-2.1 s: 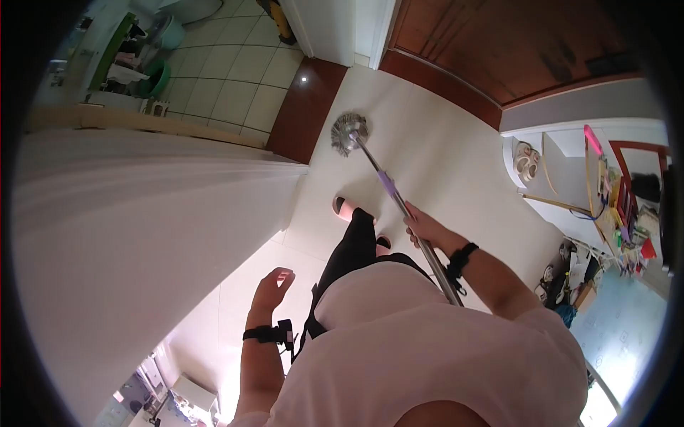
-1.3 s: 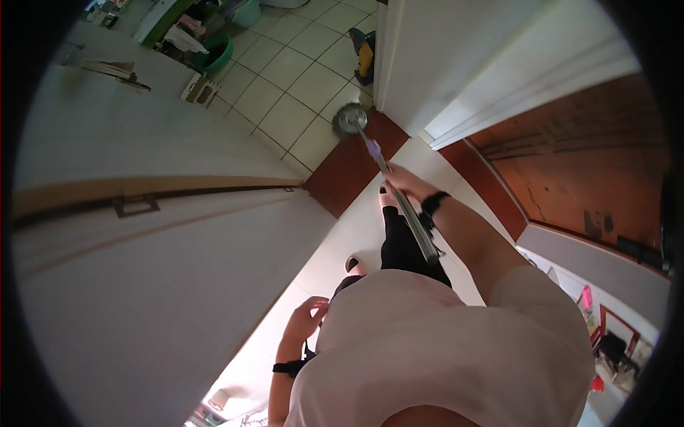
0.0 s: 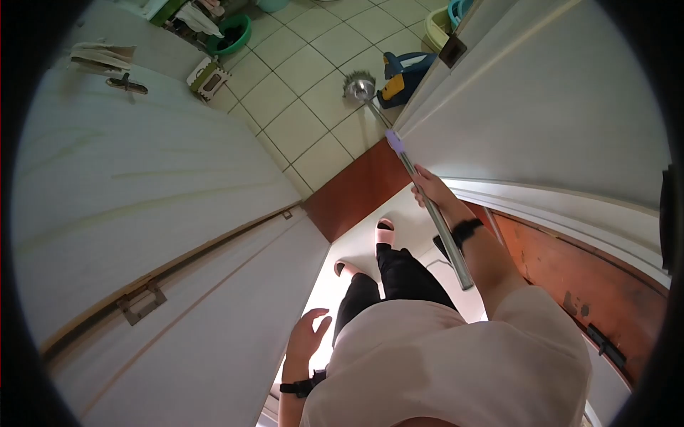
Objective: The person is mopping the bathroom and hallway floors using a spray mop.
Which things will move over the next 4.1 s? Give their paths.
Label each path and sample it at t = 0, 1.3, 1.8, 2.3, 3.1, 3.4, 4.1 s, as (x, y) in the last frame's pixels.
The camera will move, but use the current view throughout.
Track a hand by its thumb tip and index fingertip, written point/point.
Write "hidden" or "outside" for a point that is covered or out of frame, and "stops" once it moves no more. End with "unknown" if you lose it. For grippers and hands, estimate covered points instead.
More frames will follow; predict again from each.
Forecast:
spin mop with steel pole and purple collar: (395, 142) (369, 157) (355, 92) (354, 130) (337, 30) (343, 8) outside
left hand: (330, 318)/(325, 312) (266, 226)/(264, 223) (257, 232)/(256, 230) (251, 185)/(251, 185) (203, 84)/(203, 88) (210, 48)/(208, 52) outside
right hand: (415, 176)/(414, 165) (397, 193)/(397, 177) (381, 122)/(380, 110) (384, 154)/(382, 143) (339, 43)/(345, 46) (343, 19)/(350, 23) outside

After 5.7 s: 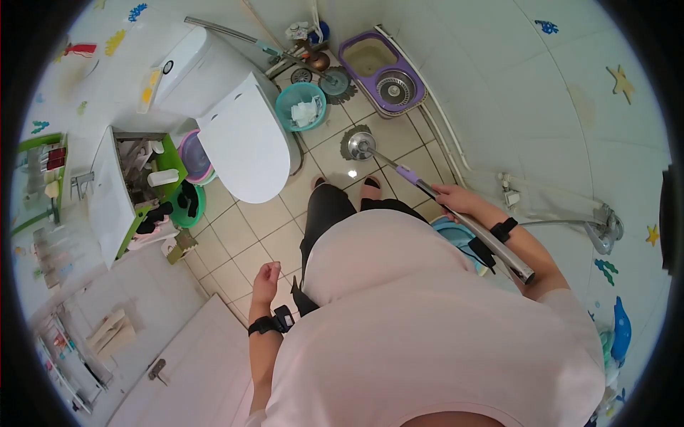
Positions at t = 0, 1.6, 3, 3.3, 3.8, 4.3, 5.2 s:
spin mop with steel pole and purple collar: (407, 174) (414, 181) (384, 79) (385, 69) (421, 66) (431, 58) (412, 53)
left hand: (278, 264)/(278, 266) (286, 251)/(291, 252) (265, 276)/(268, 281) (283, 285)/(289, 289) (310, 206)/(314, 208) (325, 265)/(331, 267) (335, 249)/(339, 250)
right hand: (439, 199)/(432, 187) (456, 207)/(453, 206) (434, 97)/(436, 105) (424, 89)/(429, 94) (478, 93)/(476, 95) (495, 78)/(492, 83) (457, 68)/(464, 76)

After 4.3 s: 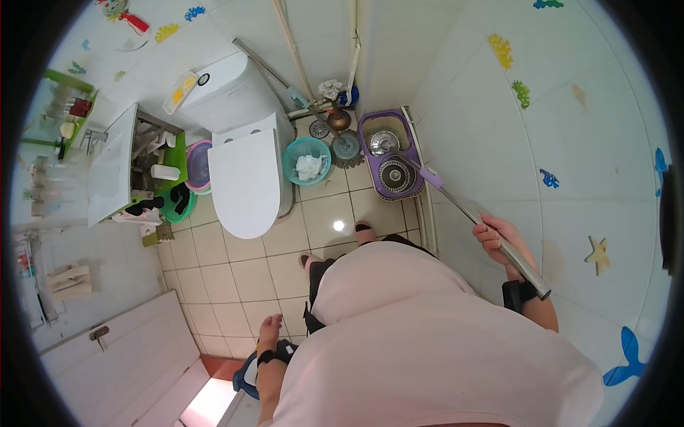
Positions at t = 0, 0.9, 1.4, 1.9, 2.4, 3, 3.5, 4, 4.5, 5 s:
spin mop with steel pole and purple collar: (431, 177) (416, 165) (430, 171) (434, 173) (418, 163) (417, 163) (414, 163) (432, 170) (436, 171) (425, 162)
left hand: (277, 314)/(282, 317) (290, 305)/(293, 306) (282, 303)/(286, 304) (278, 307)/(280, 309) (280, 310)/(283, 312) (287, 309)/(287, 310) (283, 297)/(286, 298) (282, 308)/(286, 309) (280, 310)/(283, 311) (279, 318)/(282, 319)
right hand: (481, 213)/(477, 217) (451, 191)/(454, 202) (471, 199)/(471, 206) (475, 204)/(472, 212) (451, 190)/(451, 194) (449, 188)/(449, 193) (448, 189)/(447, 197) (472, 201)/(470, 206) (482, 200)/(483, 210) (463, 187)/(465, 194)

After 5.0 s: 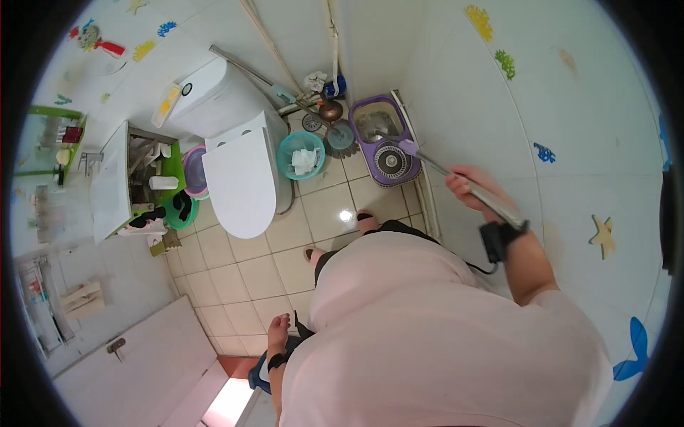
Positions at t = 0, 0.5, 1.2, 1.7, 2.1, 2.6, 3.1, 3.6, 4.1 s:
spin mop with steel pole and purple collar: (409, 147) (402, 146) (399, 148) (406, 149) (420, 155) (407, 151) (398, 148) (411, 150) (424, 157)
left hand: (284, 315)/(288, 316) (286, 308)/(288, 308) (288, 316)/(293, 316) (285, 311)/(288, 310) (279, 308)/(283, 308) (282, 317)/(286, 317) (284, 309)/(288, 309) (281, 306)/(285, 304) (277, 302)/(281, 302)
right hand: (452, 169)/(454, 176) (435, 168)/(435, 174) (434, 168)/(435, 174) (441, 173)/(440, 178) (466, 181)/(465, 190) (448, 171)/(449, 180) (426, 175)/(425, 176) (442, 177)/(440, 176) (461, 186)/(456, 188)

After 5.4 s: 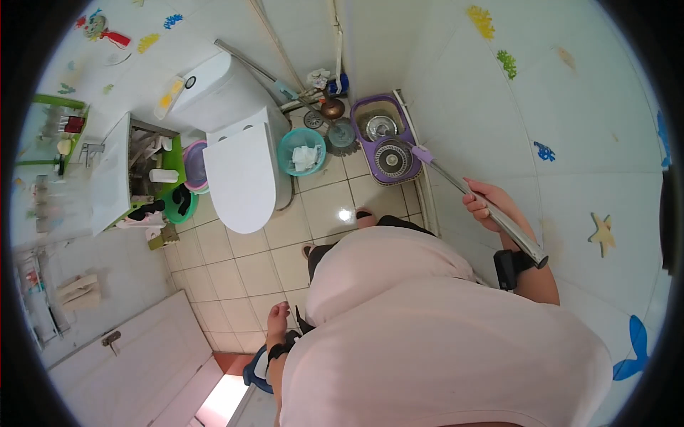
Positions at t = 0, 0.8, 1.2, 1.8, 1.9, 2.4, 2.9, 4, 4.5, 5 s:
spin mop with steel pole and purple collar: (422, 154) (406, 148) (422, 150) (417, 149) (423, 151) (406, 145) (394, 149) (411, 152) (417, 151) (405, 146)
right hand: (469, 181)/(465, 185) (435, 182)/(432, 174) (467, 177)/(463, 182) (458, 171)/(455, 176) (470, 176)/(464, 180) (436, 169)/(431, 167) (421, 177)/(418, 171) (446, 182)/(440, 176) (461, 179)/(453, 177) (441, 172)/(439, 174)

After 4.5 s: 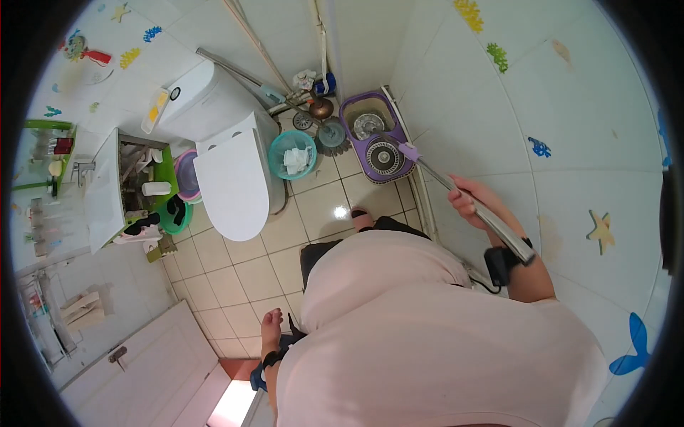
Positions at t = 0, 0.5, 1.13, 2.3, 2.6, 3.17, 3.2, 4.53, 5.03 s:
spin mop with steel pole and purple collar: (409, 152) (396, 146) (393, 144) (396, 146) (415, 151) (404, 152) (408, 152) (410, 151) (391, 132)
right hand: (456, 178)/(447, 176) (435, 172)/(432, 173) (427, 168)/(425, 171) (428, 170)/(423, 169) (455, 176)/(449, 180) (443, 176)/(440, 179) (450, 179)/(445, 180) (459, 178)/(455, 184) (437, 137)/(423, 133)

